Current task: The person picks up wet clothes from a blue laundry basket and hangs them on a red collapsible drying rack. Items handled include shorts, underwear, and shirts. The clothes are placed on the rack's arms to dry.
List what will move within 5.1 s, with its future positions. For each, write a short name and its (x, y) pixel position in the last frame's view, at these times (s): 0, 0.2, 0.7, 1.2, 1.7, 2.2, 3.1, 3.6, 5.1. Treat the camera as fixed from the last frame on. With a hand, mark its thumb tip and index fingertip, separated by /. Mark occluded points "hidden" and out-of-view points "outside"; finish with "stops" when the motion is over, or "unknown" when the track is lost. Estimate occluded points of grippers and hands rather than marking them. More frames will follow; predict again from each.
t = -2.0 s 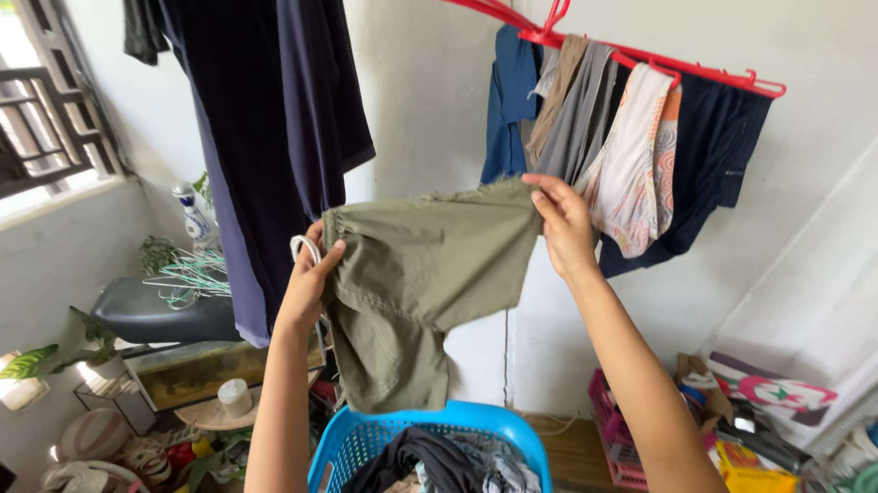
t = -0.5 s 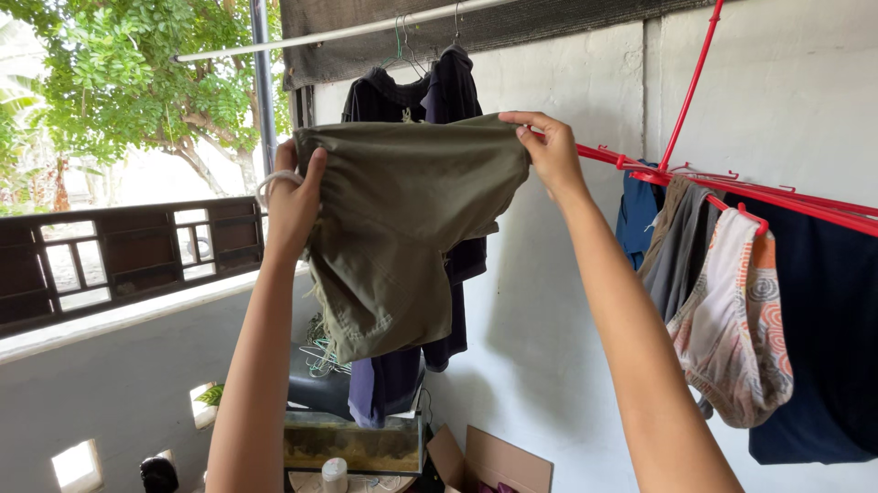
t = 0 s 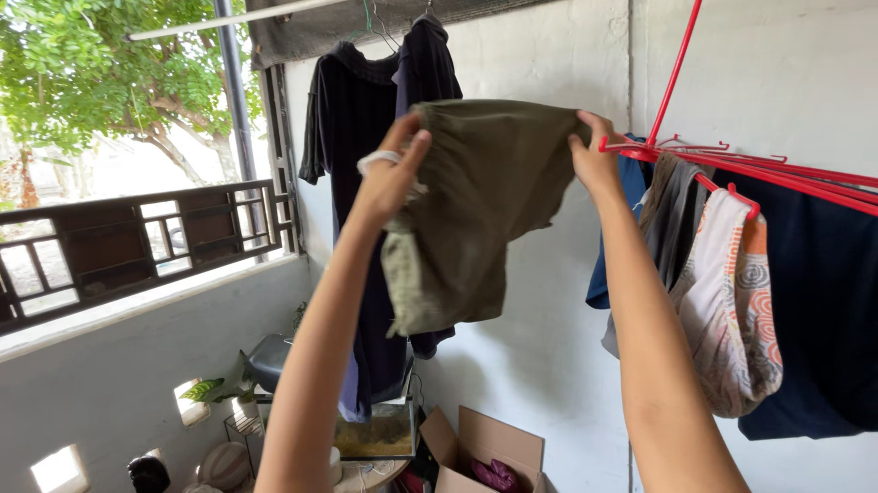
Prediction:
olive green shorts: (466, 199) (520, 210) (523, 210) (586, 242) (559, 270) (545, 289) (547, 337) (567, 362) (459, 387)
red collapsible drying rack: (645, 152) (645, 152) (641, 155) (660, 157) (653, 160) (661, 164) hidden hidden hidden
left hand: (426, 135)/(419, 113) (481, 168)/(492, 129) (521, 126)/(509, 97) (535, 176)/(535, 168) (542, 174)/(548, 168) (556, 186)/(557, 184) (545, 311)/(532, 299) (547, 308)/(534, 309) outside
right hand: (572, 136)/(582, 113) (599, 165)/(617, 136) (560, 147)/(549, 124) (652, 179)/(649, 171) (551, 199)/(581, 178) (524, 249)/(536, 228) (597, 393)/(590, 383) (673, 420)/(669, 412) outside

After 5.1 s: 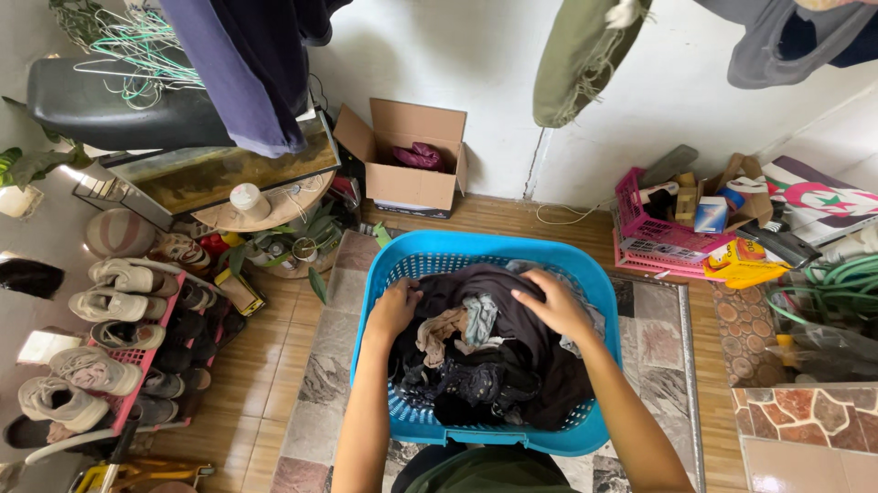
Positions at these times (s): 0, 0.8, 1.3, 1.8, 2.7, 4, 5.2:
light blue-gray garment: (576, 322) (473, 310) (458, 308) (406, 342) (406, 342) (406, 342) hidden
dark purplish-gray garment: (514, 322) (481, 374) (481, 374) (491, 348) (417, 333) (427, 370) hidden
left hand: (418, 293)/(413, 286) (421, 274)/(420, 267) (411, 264)/(424, 255) (417, 265)/(418, 257) (375, 260)/(381, 242) (449, 289)/(447, 281) outside
right hand: (514, 294)/(519, 281) (509, 324)/(508, 275) (483, 329)/(469, 289) (518, 375)/(520, 305) (473, 319)/(461, 296) (494, 349)/(489, 338) outside

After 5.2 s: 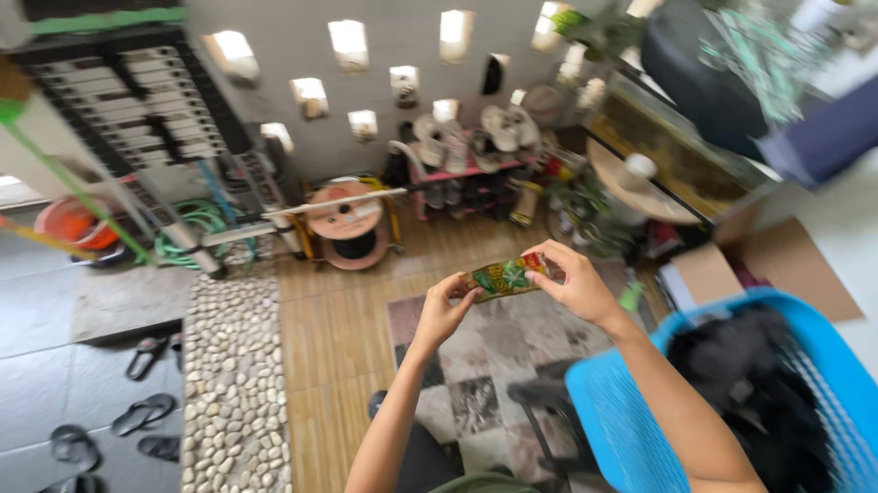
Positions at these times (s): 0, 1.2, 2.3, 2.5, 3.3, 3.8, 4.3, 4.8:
small green wrapper: (508, 277) (296, 157) hidden hidden hidden hidden hidden hidden
left hand: (480, 291)/(476, 284) (275, 222)/(275, 218) (259, 205)/(264, 202) (263, 205)/(268, 202) (267, 192)/(273, 190) (326, 179)/(335, 185) (452, 242)/(461, 247) (580, 329)/(593, 332)
right hand: (530, 277)/(528, 261) (312, 154)/(299, 151) (283, 153)/(278, 149) (260, 153)/(258, 144) (308, 154)/(312, 141) (354, 165)/(350, 170) (489, 261)/(485, 256) (659, 435)/(657, 424)

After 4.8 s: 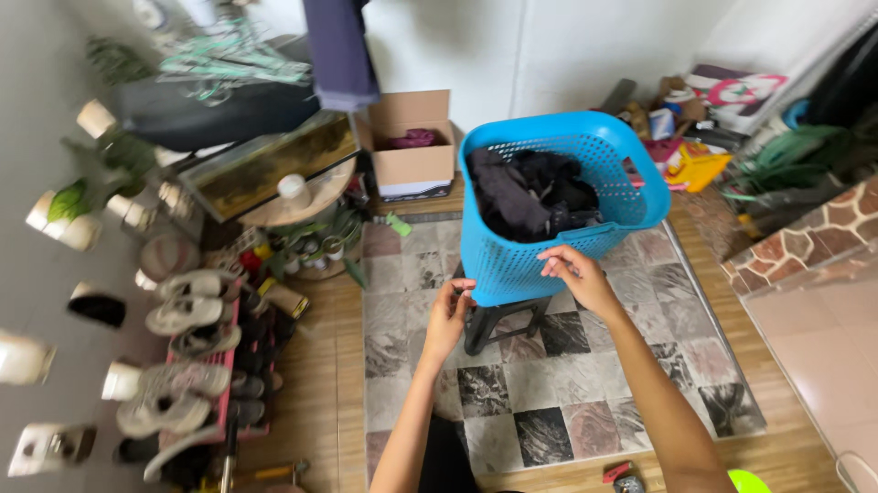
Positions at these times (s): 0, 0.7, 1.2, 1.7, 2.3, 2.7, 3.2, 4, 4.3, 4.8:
light shorts with circle print: hidden hidden hidden hidden hidden hidden hidden (594, 239) (634, 178) (613, 180)
black garment with white drawstring: hidden hidden hidden hidden hidden (544, 256) (556, 190) (557, 189) (559, 187) (546, 185)
left hand: (468, 292)/(471, 283) (534, 203)/(543, 191) (532, 196)/(536, 185) (561, 201)/(556, 199) (541, 231)/(535, 227) (545, 221)/(537, 218) (550, 193)/(534, 182) (535, 179)/(534, 161) (551, 172)/(551, 165) (561, 209)/(555, 201)
right hand: (551, 261)/(541, 259) (571, 246)/(580, 218) (581, 208)/(576, 201) (574, 202)/(566, 209) (563, 254)/(553, 222) (567, 243)/(557, 237) (580, 181)/(569, 181) (587, 228)/(577, 222) (650, 149)/(638, 136) (666, 138)/(652, 125)

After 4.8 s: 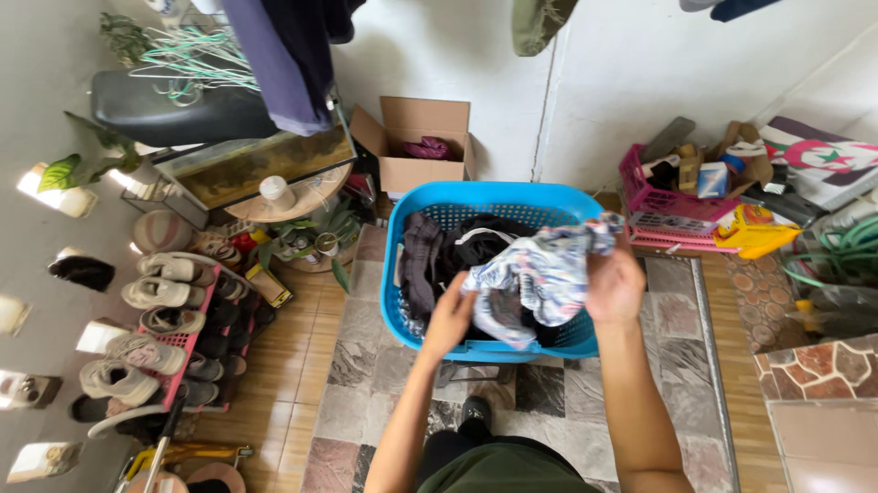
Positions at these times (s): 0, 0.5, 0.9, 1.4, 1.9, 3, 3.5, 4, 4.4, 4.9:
light shorts with circle print: (542, 277) (425, 386) (398, 449) (555, 475) (706, 484) (714, 298) (715, 262) (668, 253) (773, 177) (711, 192)
left hand: (479, 293)/(480, 280) (338, 427)/(350, 400) (343, 432)/(388, 408) (478, 441)/(499, 432) outside/(716, 466) (822, 329)/(799, 300) (818, 296)/(784, 264) (655, 227)/(636, 234) (644, 254)/(636, 256) (620, 256)/(634, 250)
right hand: (612, 245)/(601, 221) (522, 341)/(510, 312) outside/(446, 421) (610, 446)/(605, 423) outside/(741, 455) (745, 311)/(733, 302) (671, 271)/(663, 257) (684, 254)/(659, 240) (798, 207)/(740, 177) (769, 154)/(745, 142)

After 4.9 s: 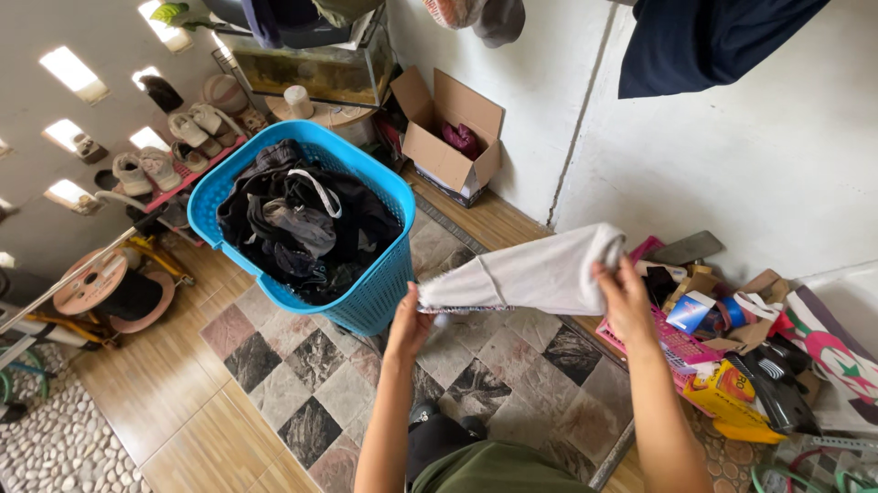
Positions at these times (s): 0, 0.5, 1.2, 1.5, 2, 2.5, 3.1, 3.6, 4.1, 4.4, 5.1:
light shorts with circle print: (528, 277) (438, 306) (516, 270) (471, 227) (378, 179) (160, 46) outside outside outside outside outside
left hand: (409, 282)/(431, 288) (457, 276)/(458, 250) (456, 217)/(467, 217) (378, 181)/(392, 172) (243, 69)/(263, 39) outside outside outside outside outside outside
right hand: (596, 269)/(600, 249) (526, 290)/(506, 285) (506, 258)/(488, 233) (621, 171)/(606, 157) (520, 54)/(514, 54) outside outside outside outside outside outside

